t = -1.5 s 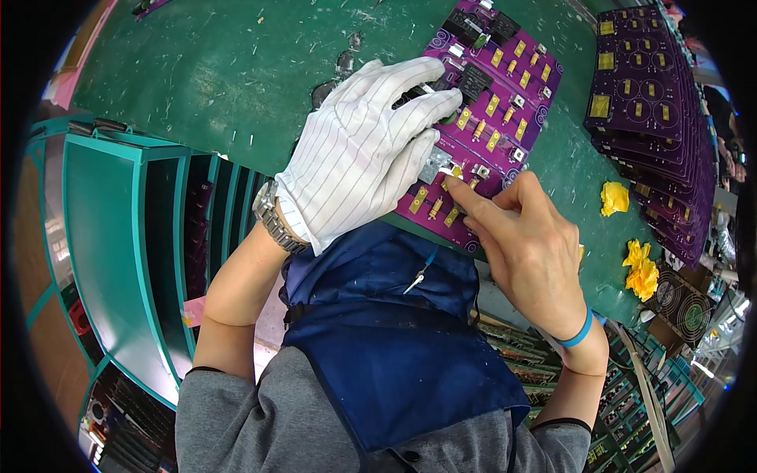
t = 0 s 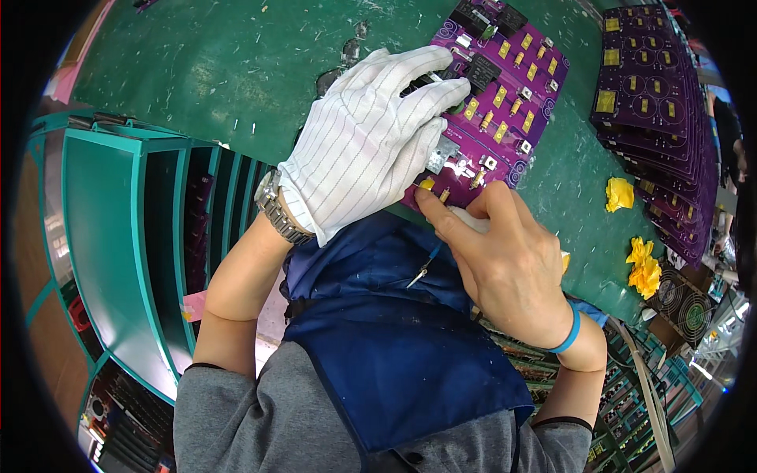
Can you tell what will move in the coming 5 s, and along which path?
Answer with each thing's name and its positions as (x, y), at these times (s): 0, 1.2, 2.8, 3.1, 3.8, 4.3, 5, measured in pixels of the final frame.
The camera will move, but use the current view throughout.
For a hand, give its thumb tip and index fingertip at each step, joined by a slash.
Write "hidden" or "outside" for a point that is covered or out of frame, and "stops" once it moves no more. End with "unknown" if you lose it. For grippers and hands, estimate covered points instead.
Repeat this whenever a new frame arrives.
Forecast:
purple circuit board panel: (485, 121) (481, 111) (482, 112) (482, 112) (482, 112) (476, 106) (473, 153)
small blade knife: (468, 219) (526, 145) (513, 130) hidden hidden hidden (606, 216)
left hand: (426, 123)/(463, 85) (425, 132)/(457, 75) (422, 132)/(452, 75) unknown
right hand: (457, 235)/(425, 197) (527, 153)/(515, 117) (519, 142)/(506, 110) (539, 130)/(525, 95) (564, 154)/(558, 117) (533, 148)/(523, 117) (594, 217)/(606, 178)

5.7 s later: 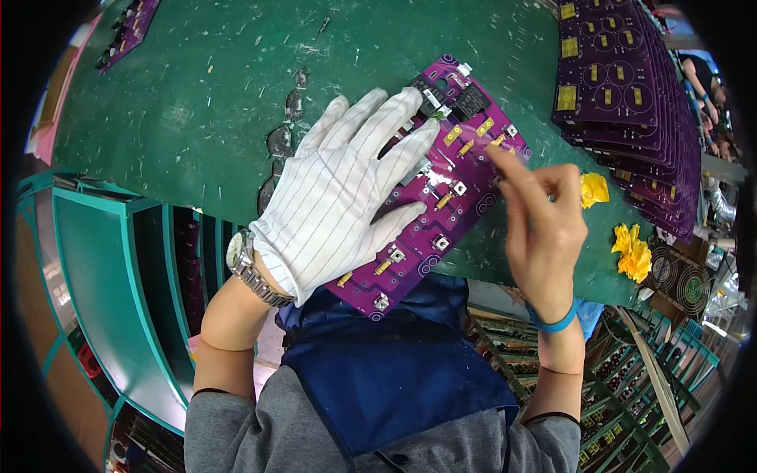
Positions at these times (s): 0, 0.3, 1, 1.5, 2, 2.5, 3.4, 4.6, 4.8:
purple circuit board panel: (420, 183) (416, 186) (418, 185) (421, 182) (415, 183) (374, 156) hidden hidden hidden
purple circuit board panel: (606, 54) (606, 54) (606, 54) (606, 54) (606, 54) (606, 54) (606, 54) (453, 117) (453, 117)
small blade knife: (502, 183) (466, 165) (495, 157) (520, 179) (528, 201) (534, 220) (513, 225) (442, 236) (446, 229)
left hand: (404, 204)/(435, 123) (404, 205)/(435, 121) (408, 205)/(434, 124) (406, 205)/(430, 125) (405, 198)/(419, 119) (338, 152)/(323, 110) (460, 3)/outside (384, 148)/(333, 94) (388, 150)/(339, 101)
right hand: (497, 190)/(488, 154) (473, 176)/(458, 141) (502, 162)/(489, 133) (524, 191)/(511, 155) (592, 208)/(597, 178) (530, 225)/(542, 197) (501, 234)/(519, 206) (444, 248)/(429, 211) (452, 238)/(442, 202)

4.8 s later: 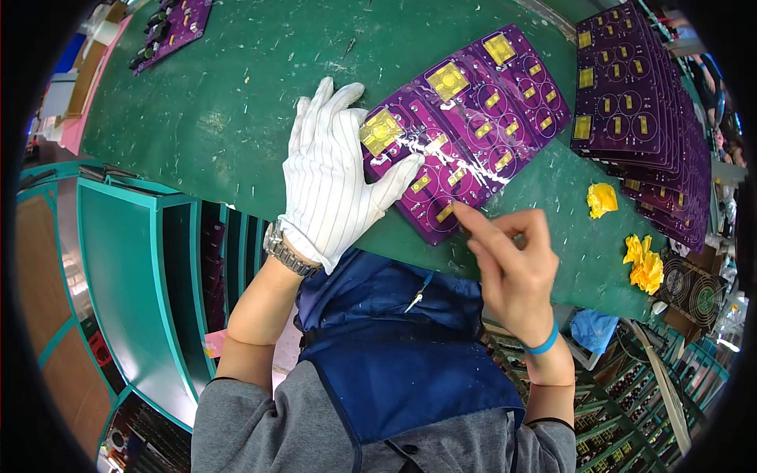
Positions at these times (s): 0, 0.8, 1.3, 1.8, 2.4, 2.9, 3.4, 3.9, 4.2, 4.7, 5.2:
purple circuit board panel: (466, 130) (465, 130) (465, 131) (464, 130) (473, 138) (473, 138) (472, 137) (474, 138) (475, 139) (456, 158) (442, 158)
small blade knife: (460, 234) (477, 207) (468, 205) (480, 168) (502, 169) (506, 139) hidden hidden hidden (597, 226) hidden
left hand: (408, 161)/(364, 114) (400, 152)/(367, 111) (394, 145)/(369, 111) (395, 148)/(369, 114) (451, 199)/(403, 84) (444, 198)/(402, 85) (441, 196)/(402, 83) (440, 195)/(403, 81) (440, 194)/(405, 83) (446, 229)/(399, 84) (447, 218)/(425, 95)
right hand: (465, 243)/(455, 208) (477, 209)/(461, 172) (454, 216)/(426, 182) (462, 181)/(440, 146) (506, 180)/(489, 143) (512, 149)/(498, 113) (528, 171)/(515, 136) (526, 200)/(513, 165) (517, 203)/(505, 171) (591, 228)/(595, 193) (538, 186)/(532, 153)

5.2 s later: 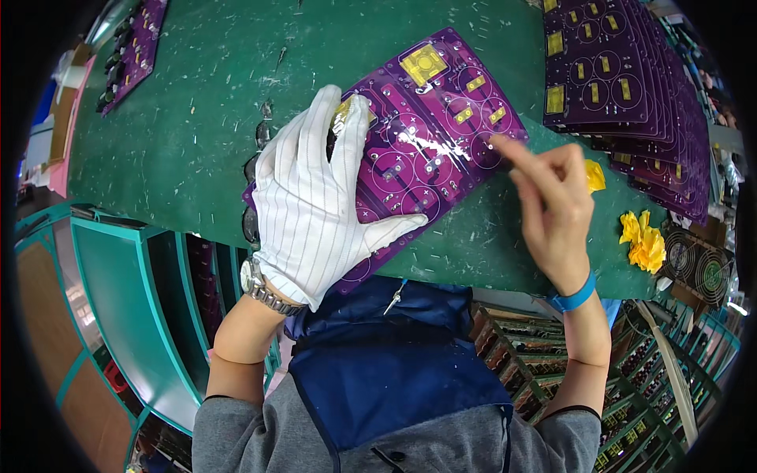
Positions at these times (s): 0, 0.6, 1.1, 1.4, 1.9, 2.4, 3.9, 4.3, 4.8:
purple circuit board panel: (388, 160) (389, 161) (391, 162) (392, 160) (395, 159) (400, 157) (407, 161) (408, 154) (439, 161)
small blade knife: hidden hidden hidden (496, 118) (444, 158) (378, 214) hidden hidden hidden
left hand: (411, 219)/(363, 94) (416, 222)/(367, 95) (417, 223)/(370, 94) (416, 222)/(370, 95) (425, 221)/(376, 92) (342, 237)/(280, 156) (381, 186)/(331, 124) (374, 189)/(327, 128) (376, 191)/(335, 126)
right hand: (512, 173)/(498, 139) (517, 133)/(502, 97) (527, 131)/(517, 95) (498, 124)/(483, 92) (593, 199)/(597, 167) (377, 224)/(369, 195) (487, 92)/(470, 58) (470, 99)/(457, 70) (549, 108)/(545, 65)

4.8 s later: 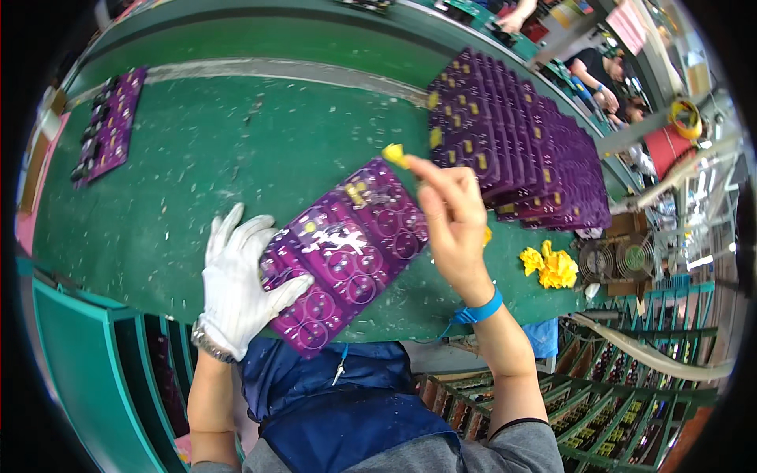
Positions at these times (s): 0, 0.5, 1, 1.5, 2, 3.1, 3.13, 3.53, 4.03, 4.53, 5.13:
purple circuit board panel: (343, 254) (316, 270) (312, 275) (311, 273) (322, 271) (298, 259) (295, 259) (312, 250) (292, 224) (313, 229) (309, 228)
small blade knife: hidden (455, 256) (366, 236) (369, 222) hidden (441, 271) (441, 272) (456, 272) (468, 282) (348, 319) (361, 309)
left hand: (301, 285)/(264, 238) (313, 306)/(265, 213) (335, 319)/(297, 222) (338, 320)/(300, 223) (344, 318)/(302, 218) (286, 354)/(251, 250) (282, 357)/(247, 255) (257, 331)/(264, 286) (212, 229)/(220, 219) (263, 246)/(262, 225) (290, 272)/(294, 263)
right hand: (410, 195)/(401, 166) (453, 269)/(453, 239) (372, 246)/(354, 219) (362, 239)/(337, 225) (479, 255)/(475, 230) (436, 279)/(451, 263) (437, 280)/(451, 264) (451, 278)/(460, 265) (455, 277)/(465, 261) (348, 326)/(341, 305) (354, 323)/(324, 300)

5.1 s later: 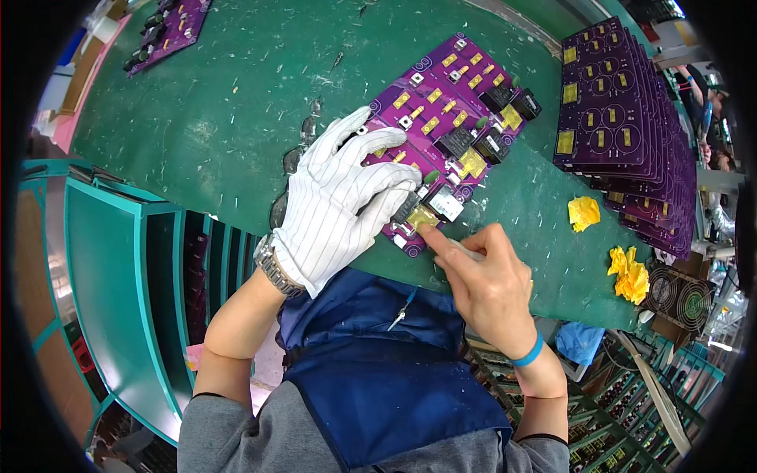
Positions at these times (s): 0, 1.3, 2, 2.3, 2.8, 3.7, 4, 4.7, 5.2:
purple circuit board panel: (435, 140) (416, 158) (413, 155) (415, 157) (411, 168) (411, 161) (404, 166) (438, 152) (436, 154)
small blade knife: (464, 252) (466, 223) (492, 212) (496, 210) (504, 206) hidden hidden (489, 257) (487, 265)
left hand: (396, 184)/(403, 175) (412, 172)/(428, 136) (407, 169)/(439, 130) (397, 173)/(433, 137) (439, 231)/(443, 142) (427, 215)/(447, 150) (412, 199)/(409, 155) (405, 151)/(448, 107) (391, 224)/(417, 156)
right hand: (446, 265)/(428, 228) (452, 235)/(437, 199) (469, 218)/(456, 186) (554, 225)/(564, 191) (498, 215)/(500, 174) (509, 196)/(504, 161) (581, 241)/(590, 213) (486, 267)/(487, 238) (481, 280)/(452, 248)

